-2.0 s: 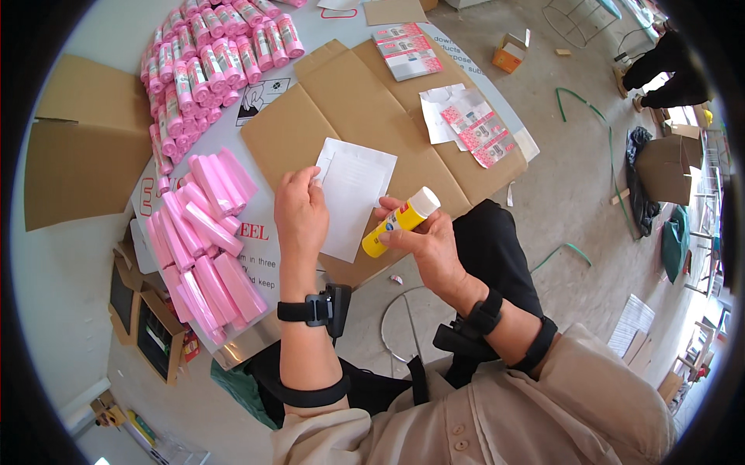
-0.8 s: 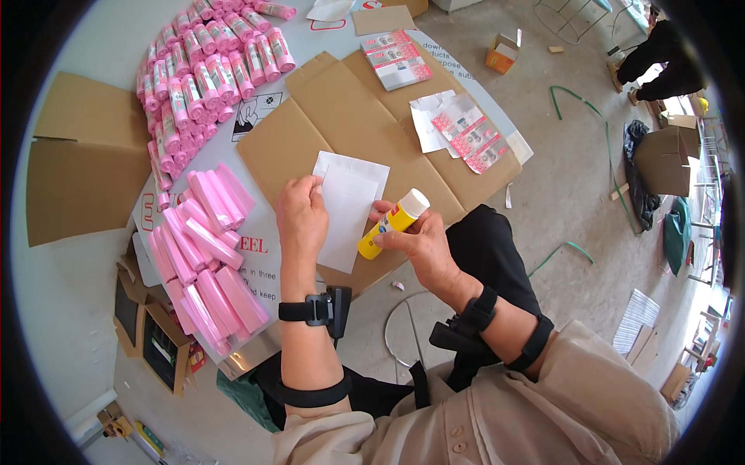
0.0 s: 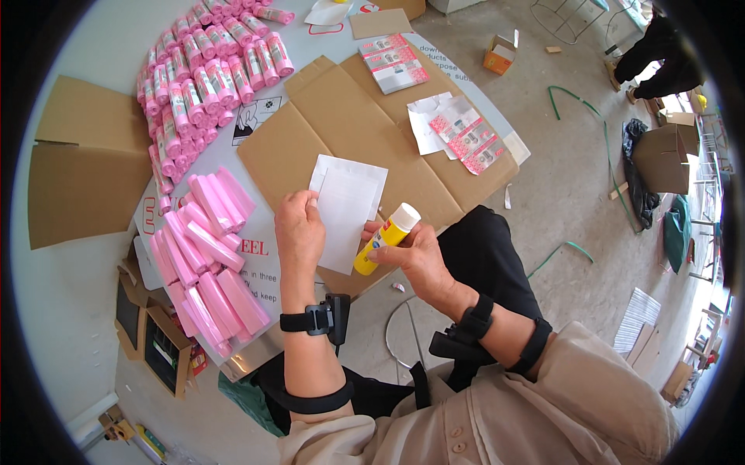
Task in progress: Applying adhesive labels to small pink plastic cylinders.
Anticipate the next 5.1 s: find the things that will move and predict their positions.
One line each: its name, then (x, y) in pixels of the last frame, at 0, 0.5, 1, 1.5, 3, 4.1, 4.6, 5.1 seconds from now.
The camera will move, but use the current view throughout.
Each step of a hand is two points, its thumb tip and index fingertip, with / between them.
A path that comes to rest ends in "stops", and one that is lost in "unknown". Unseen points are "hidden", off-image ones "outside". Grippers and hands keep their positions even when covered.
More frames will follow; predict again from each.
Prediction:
yellow glue stick: (387, 238) (399, 234) (456, 244) (524, 278) (595, 131) (585, 157) (571, 169) (569, 212)
left hand: (311, 200)/(313, 195) (317, 208)/(317, 194) (352, 253)/(348, 236) (427, 283)/(419, 264) (565, 328)/(558, 313) (554, 360)/(560, 344) (532, 358)/(544, 340) (437, 310)/(452, 290)
right hand: (368, 255)/(372, 233) (382, 246)/(384, 227) (436, 251)/(436, 234) (533, 276)/(504, 271) (594, 120)/(574, 131) (607, 144)/(566, 146) (607, 150)/(551, 151) (597, 187)/(551, 198)

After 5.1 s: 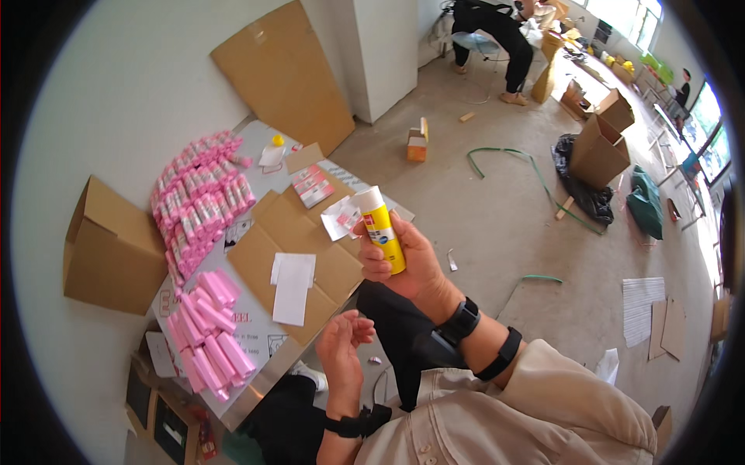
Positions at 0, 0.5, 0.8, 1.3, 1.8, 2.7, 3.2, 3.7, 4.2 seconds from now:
yellow glue stick: (381, 230) (345, 272) (346, 252) (339, 260) (331, 261) (362, 256) (341, 272) (323, 259) (302, 261)
left hand: (340, 318)/(358, 311) (347, 269)/(343, 247) (313, 281)/(312, 261) (332, 304)/(340, 276) (328, 304)/(336, 283) (336, 323)/(327, 311) (310, 303)/(295, 287) stops
right hand: (398, 209)/(362, 227) (360, 249)/(331, 266) (350, 257)/(323, 241) (340, 278)/(313, 253) (331, 276)/(311, 256) (369, 245)/(355, 256) (342, 264)/(340, 267) (324, 260)/(327, 253) (301, 266)/(298, 250)

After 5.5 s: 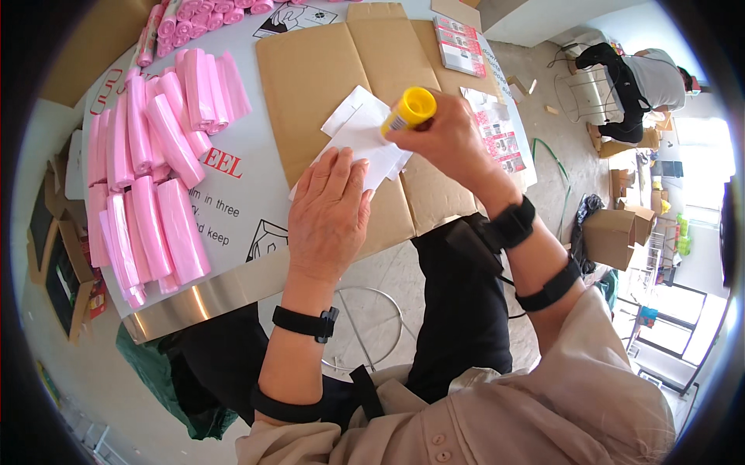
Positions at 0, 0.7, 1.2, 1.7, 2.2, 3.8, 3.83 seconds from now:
yellow glue stick: (407, 114) (388, 108) (375, 101) (380, 121) (408, 127) (429, 141) (431, 131)
right hand: (391, 130)/(401, 114) (371, 132)/(383, 117) (361, 130)/(373, 113) (370, 143)/(380, 124) (387, 142)/(398, 123) (408, 148)/(424, 132) (410, 146)/(426, 130)

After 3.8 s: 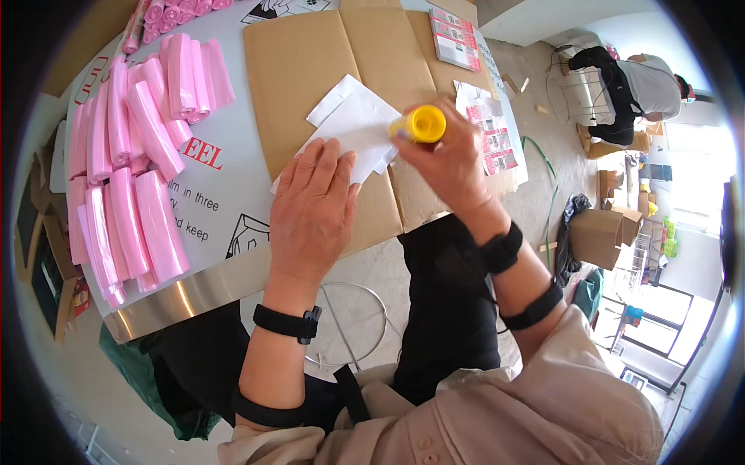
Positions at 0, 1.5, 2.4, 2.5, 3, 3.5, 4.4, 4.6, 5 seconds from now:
yellow glue stick: (418, 127) (374, 76) (381, 83) (387, 75) (388, 129) (386, 123) (397, 104) (385, 80) (421, 139)
right hand: (396, 142)/(413, 126) (349, 104)/(366, 89) (357, 104)/(373, 88) (361, 100)/(377, 84) (372, 146)/(381, 129) (367, 144)/(381, 125) (379, 125)/(389, 107) (372, 102)/(384, 85) (398, 155)/(408, 133)

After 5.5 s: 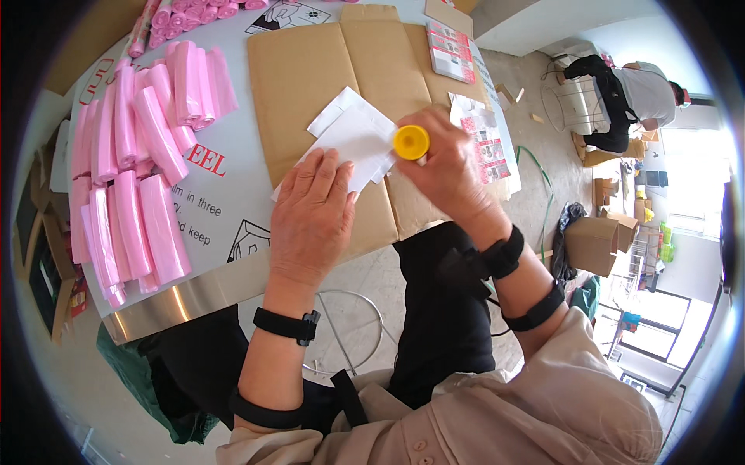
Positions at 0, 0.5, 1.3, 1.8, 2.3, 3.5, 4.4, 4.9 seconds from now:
yellow glue stick: (409, 143) (385, 73) (469, 78) (419, 34) (426, 46) stops
pink plastic bag roll: hidden hidden hidden hidden hidden (188, 64) outside outside
left hand: (346, 195)/(347, 164) (350, 193)/(349, 163) (344, 198)/(344, 169) (341, 199)/(343, 171) (344, 196)/(346, 168) (191, 92)/(180, 72) outside/(390, 460) outside
right hand: (394, 145)/(405, 127) (371, 93)/(383, 77) (464, 84)/(448, 65) (391, 60)/(396, 33) (429, 78)/(443, 57) (359, 210)/(354, 192) outside outside

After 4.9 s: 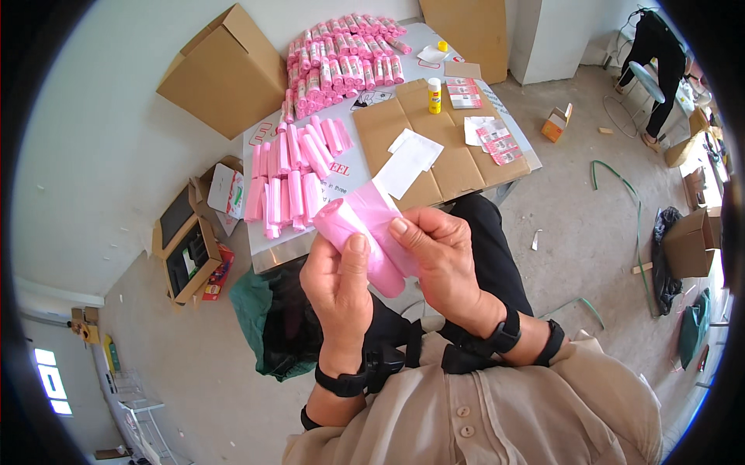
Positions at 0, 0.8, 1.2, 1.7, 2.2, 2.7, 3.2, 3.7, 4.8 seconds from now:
pink plastic bag roll: (361, 244) (356, 239) (346, 236) (348, 238) (352, 236) (372, 226) (395, 225) (388, 239) (380, 232)
left hand: (355, 237)/(362, 226) (377, 248)/(362, 226) (317, 227)/(329, 202) (309, 222)/(321, 203) (317, 217)/(332, 204) (385, 233)/(366, 213) (401, 233)/(385, 218) (396, 229)/(396, 217) (368, 222)/(362, 206)
right hand: (393, 224)/(382, 229) (388, 221)/(387, 218) (416, 214)/(391, 220) (388, 252)/(391, 245) (393, 244)/(398, 247) (397, 220)/(393, 209) (395, 222)/(393, 215) (403, 213)/(404, 222) (407, 246)/(398, 235)

